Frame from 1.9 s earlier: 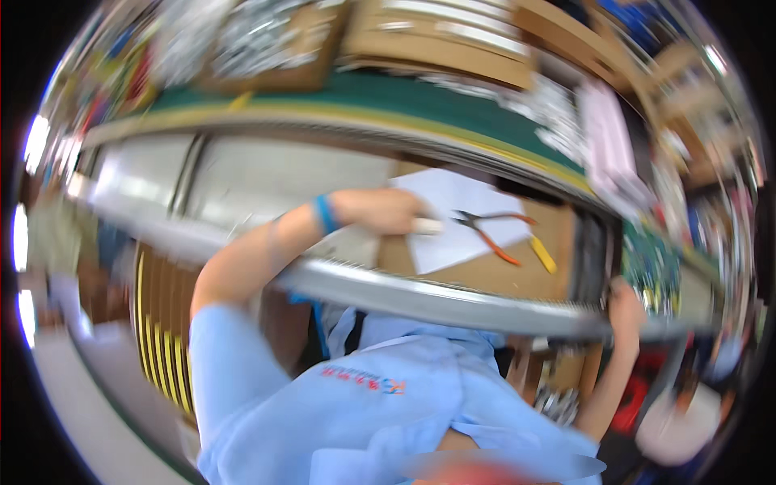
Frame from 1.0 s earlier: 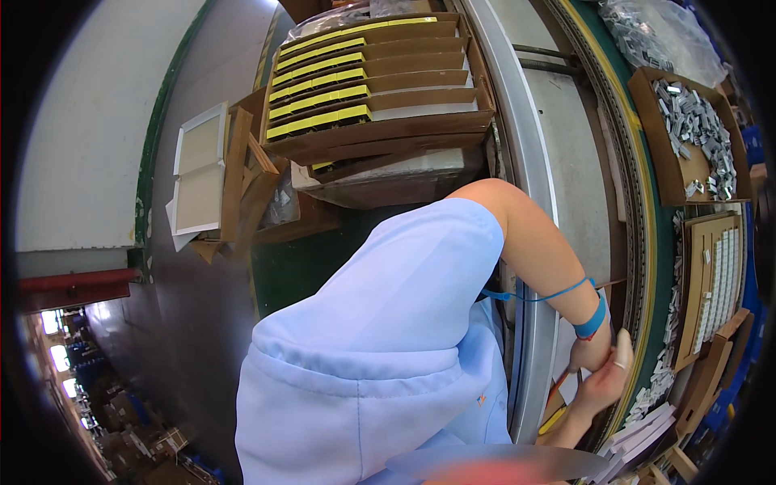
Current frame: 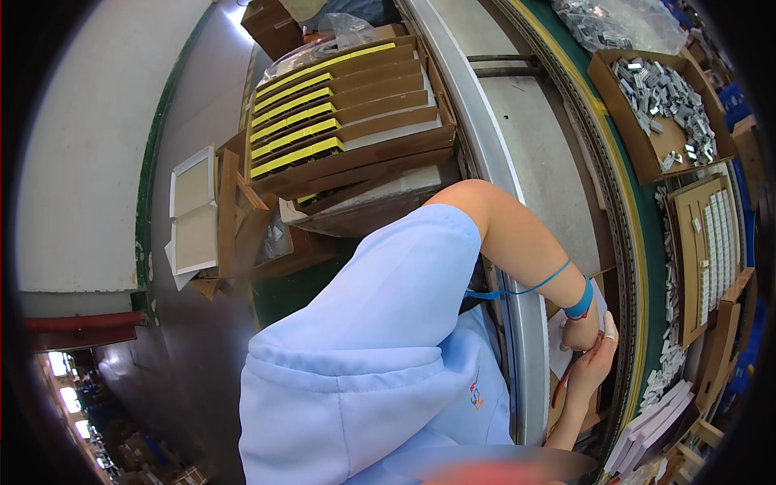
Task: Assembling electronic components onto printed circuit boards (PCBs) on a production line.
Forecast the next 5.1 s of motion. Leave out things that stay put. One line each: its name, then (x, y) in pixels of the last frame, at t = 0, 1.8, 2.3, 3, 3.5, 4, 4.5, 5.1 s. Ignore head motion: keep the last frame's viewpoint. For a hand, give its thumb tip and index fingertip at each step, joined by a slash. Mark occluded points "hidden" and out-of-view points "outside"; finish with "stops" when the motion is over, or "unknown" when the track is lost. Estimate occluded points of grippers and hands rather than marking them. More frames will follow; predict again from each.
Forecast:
right hand: (599, 341)/(610, 314) (572, 347)/(588, 332) (572, 348)/(588, 332) (572, 348)/(588, 333) (571, 347)/(587, 332) (569, 350)/(582, 336) (569, 351)/(581, 339) (572, 351)/(588, 331)

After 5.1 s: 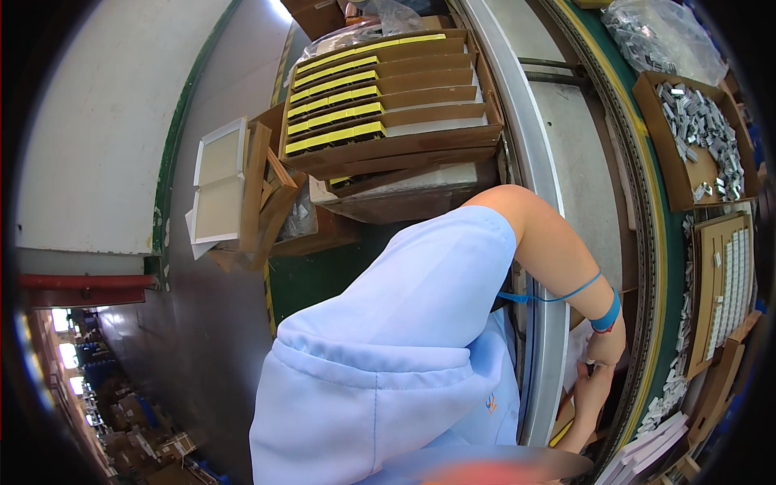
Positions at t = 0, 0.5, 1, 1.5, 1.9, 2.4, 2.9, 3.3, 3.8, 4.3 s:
left hand: (589, 359)/(591, 354) (590, 356)/(591, 353) (590, 356)/(591, 355) (588, 358)/(592, 355) (588, 359)/(592, 356) (589, 357)/(592, 354) (592, 356)/(594, 352) (595, 353)/(597, 353) (579, 334)/(581, 334) (573, 331)/(576, 322)
right hand: (583, 366)/(601, 348) (583, 366)/(600, 350) (583, 366)/(600, 350) (583, 365)/(601, 349) (582, 366)/(600, 351) (583, 370)/(601, 349) (584, 367)/(603, 348) (582, 371)/(604, 352) (570, 365)/(587, 350) (568, 359)/(584, 347)

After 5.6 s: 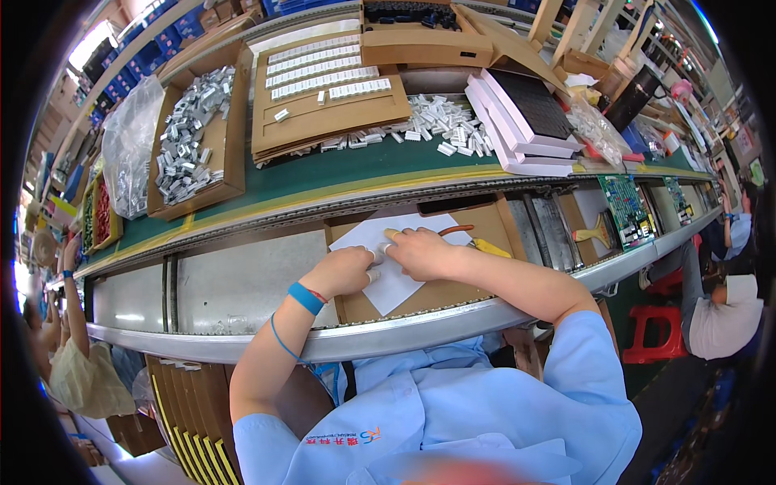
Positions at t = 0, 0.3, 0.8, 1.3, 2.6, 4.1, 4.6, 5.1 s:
pink foam tray of black components: (529, 107) (529, 107) (529, 107) (529, 107) (527, 138) (535, 112) (527, 109) (527, 109)
left hand: (372, 275)/(377, 263) (370, 274)/(376, 263) (370, 273)/(375, 262) (374, 267)/(380, 254) (530, 119)/(555, 91) (489, 137)/(523, 118) (473, 137)/(491, 109) (418, 163)/(436, 128)
right hand: (409, 263)/(393, 253) (407, 270)/(395, 253) (407, 270)/(393, 253) (423, 220)/(413, 197) (596, 127)/(583, 113) (553, 129)/(559, 139) (557, 128)/(562, 140) (574, 131)/(581, 143)

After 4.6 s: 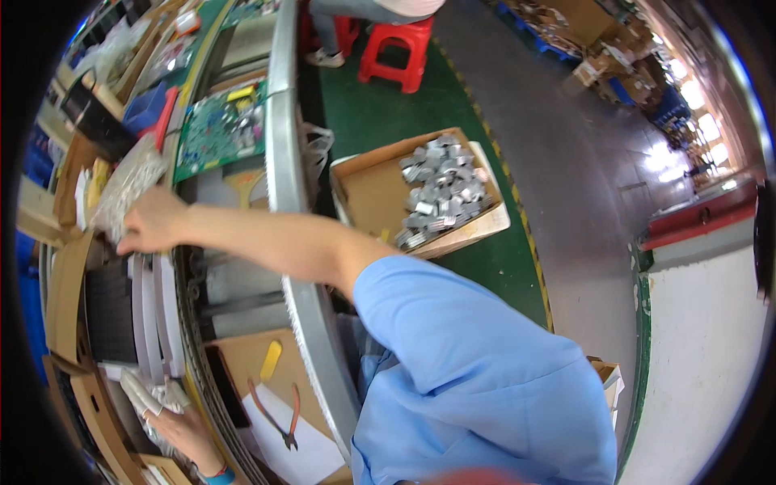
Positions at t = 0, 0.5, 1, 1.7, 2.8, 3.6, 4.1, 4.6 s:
left hand: (162, 388)/(130, 381) (211, 457)/(178, 455) outside (292, 466)/(277, 462) (323, 443)/(320, 448) (321, 452)/(314, 451) (335, 455)/(328, 454) (338, 460)/(329, 457)
right hand: (127, 253)/(142, 232) (125, 232)/(141, 209) (130, 199)/(142, 179) (106, 220)/(106, 213) (201, 394)/(186, 392) (274, 406)/(265, 415) (299, 374)/(282, 376) (298, 369)/(284, 367)

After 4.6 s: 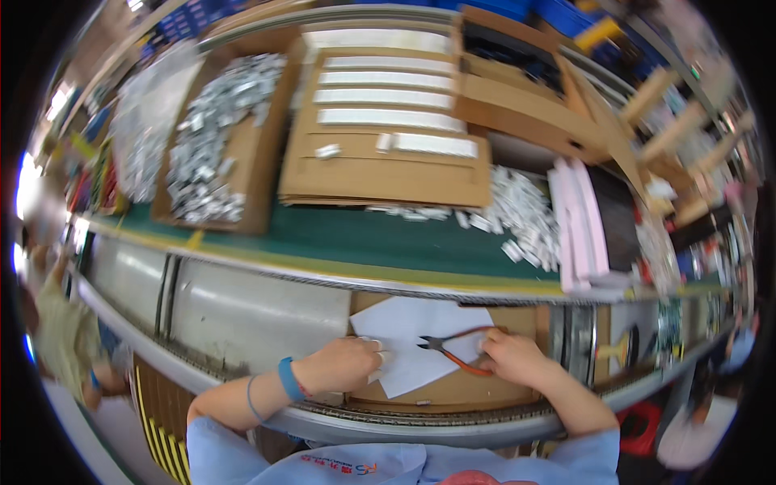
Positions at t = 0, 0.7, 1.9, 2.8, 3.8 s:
left hand: (374, 374)/(378, 364) (363, 373)/(384, 356) (367, 370)/(385, 356) (385, 362)/(386, 354) (385, 358)/(387, 353)
right hand: (486, 368)/(489, 353) (479, 372)/(484, 358) (483, 372)/(484, 358) (501, 352)/(496, 342) (502, 352)/(496, 341)

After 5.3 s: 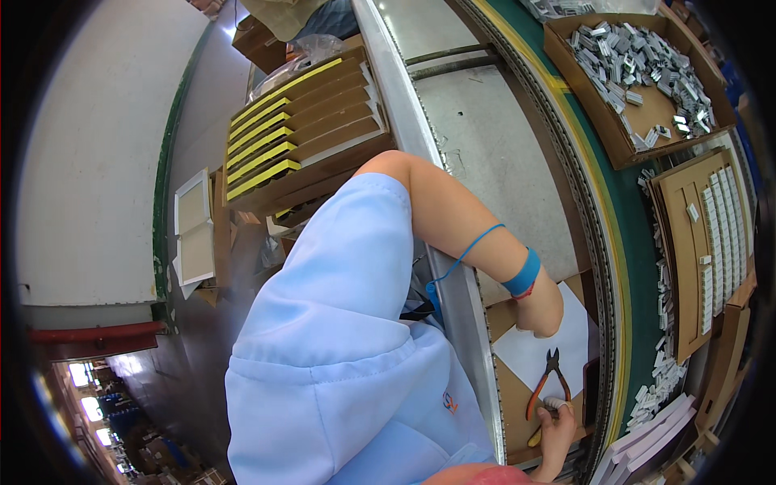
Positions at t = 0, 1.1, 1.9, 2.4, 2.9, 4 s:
left hand: (522, 323)/(527, 320) (570, 318)/(573, 309) (564, 312)/(569, 309) (543, 310)/(546, 309) (543, 309)/(551, 308) (461, 208)/(481, 202)
right hand: (541, 415)/(549, 405) (581, 398)/(584, 392) (577, 402)/(579, 397) (562, 411)/(570, 403) (562, 410)/(574, 402) (529, 401)/(541, 399)

